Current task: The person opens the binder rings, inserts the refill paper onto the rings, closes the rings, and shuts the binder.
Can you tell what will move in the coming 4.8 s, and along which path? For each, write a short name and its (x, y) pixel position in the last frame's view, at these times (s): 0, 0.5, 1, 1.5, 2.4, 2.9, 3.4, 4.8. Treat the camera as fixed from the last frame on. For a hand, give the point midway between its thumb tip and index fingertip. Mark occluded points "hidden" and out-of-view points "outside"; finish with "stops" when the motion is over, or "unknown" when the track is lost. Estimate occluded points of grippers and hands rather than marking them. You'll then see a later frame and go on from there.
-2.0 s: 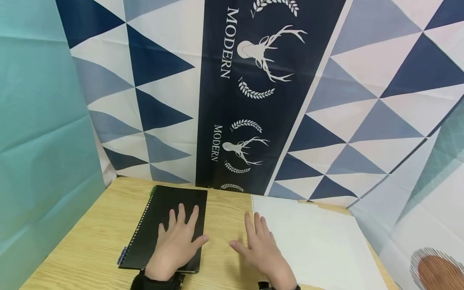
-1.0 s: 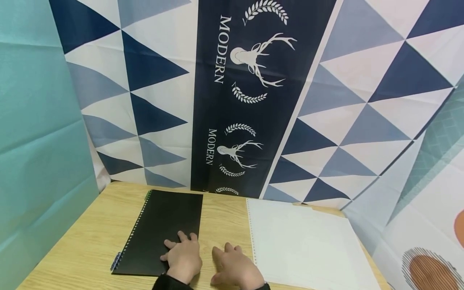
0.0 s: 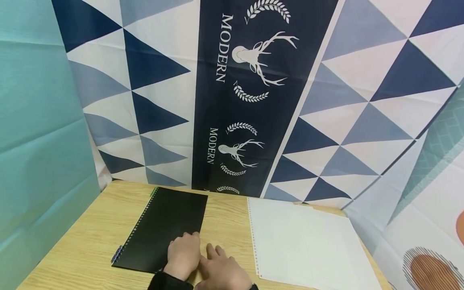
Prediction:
black ring binder notebook: (165, 229) (165, 230) (166, 229) (155, 228) (138, 224) (135, 226) (135, 227) (139, 227)
left hand: (203, 245) (199, 231) (178, 209) (142, 196) (92, 219) (72, 230) (60, 243) (158, 231)
right hand: (199, 273) (197, 274) (190, 277) (191, 280) (195, 280) stops

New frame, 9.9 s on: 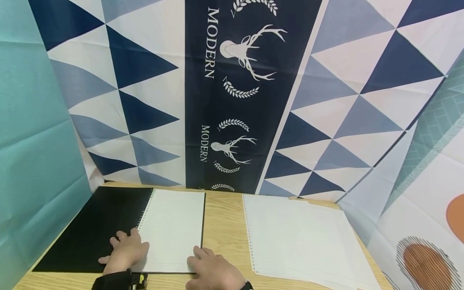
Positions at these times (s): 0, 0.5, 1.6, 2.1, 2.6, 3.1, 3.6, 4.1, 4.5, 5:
black ring binder notebook: (133, 229) (133, 229) (133, 229) (133, 229) (133, 229) (133, 229) (133, 229) (133, 229) (134, 229) (151, 232)
left hand: (147, 240) (149, 239) (152, 240) (156, 236) (177, 227) (198, 222) (210, 223) (211, 241) (209, 250) (227, 254)
right hand: (197, 282) (194, 282) (197, 282) (198, 282) (197, 261) (208, 236) (220, 222) (218, 229) (218, 231) (219, 239)

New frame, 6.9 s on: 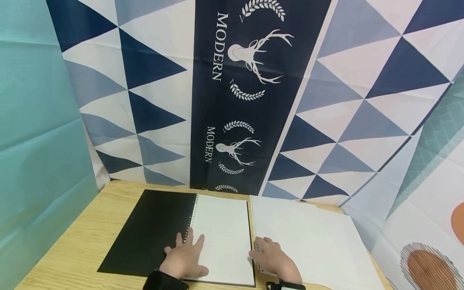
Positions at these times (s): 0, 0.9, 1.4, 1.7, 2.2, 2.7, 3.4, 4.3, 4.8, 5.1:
left hand: (212, 253) (188, 260) (186, 265) (184, 271) (186, 275) (186, 275) (185, 273) (184, 274) (184, 273) (187, 270)
right hand: (259, 246) (207, 261) (188, 271) (190, 274) (190, 277) (191, 276) (191, 276) (189, 276) (190, 278) (193, 266)

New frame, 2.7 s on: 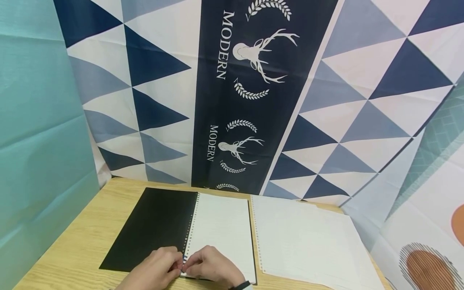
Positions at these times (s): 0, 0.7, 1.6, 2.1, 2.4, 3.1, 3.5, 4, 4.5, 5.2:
left hand: (188, 272) (187, 271) (186, 272) (186, 270) (189, 268) (191, 258) (191, 258) (191, 258) (191, 259) (189, 268)
right hand: (193, 274) (193, 274) (191, 273) (192, 275) (195, 264) (196, 257) (196, 257) (197, 258) (199, 259) (193, 270)

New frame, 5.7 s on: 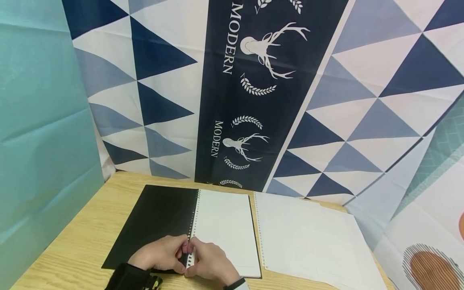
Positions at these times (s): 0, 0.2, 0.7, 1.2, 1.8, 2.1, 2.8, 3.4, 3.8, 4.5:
left hand: (191, 263) (190, 263) (187, 264) (188, 265) (191, 263) (190, 264) (204, 207) (205, 201) stops
right hand: (194, 264) (192, 262) (196, 264) (197, 265) (195, 262) (194, 264) (211, 219) (209, 213) (208, 205) (208, 207)

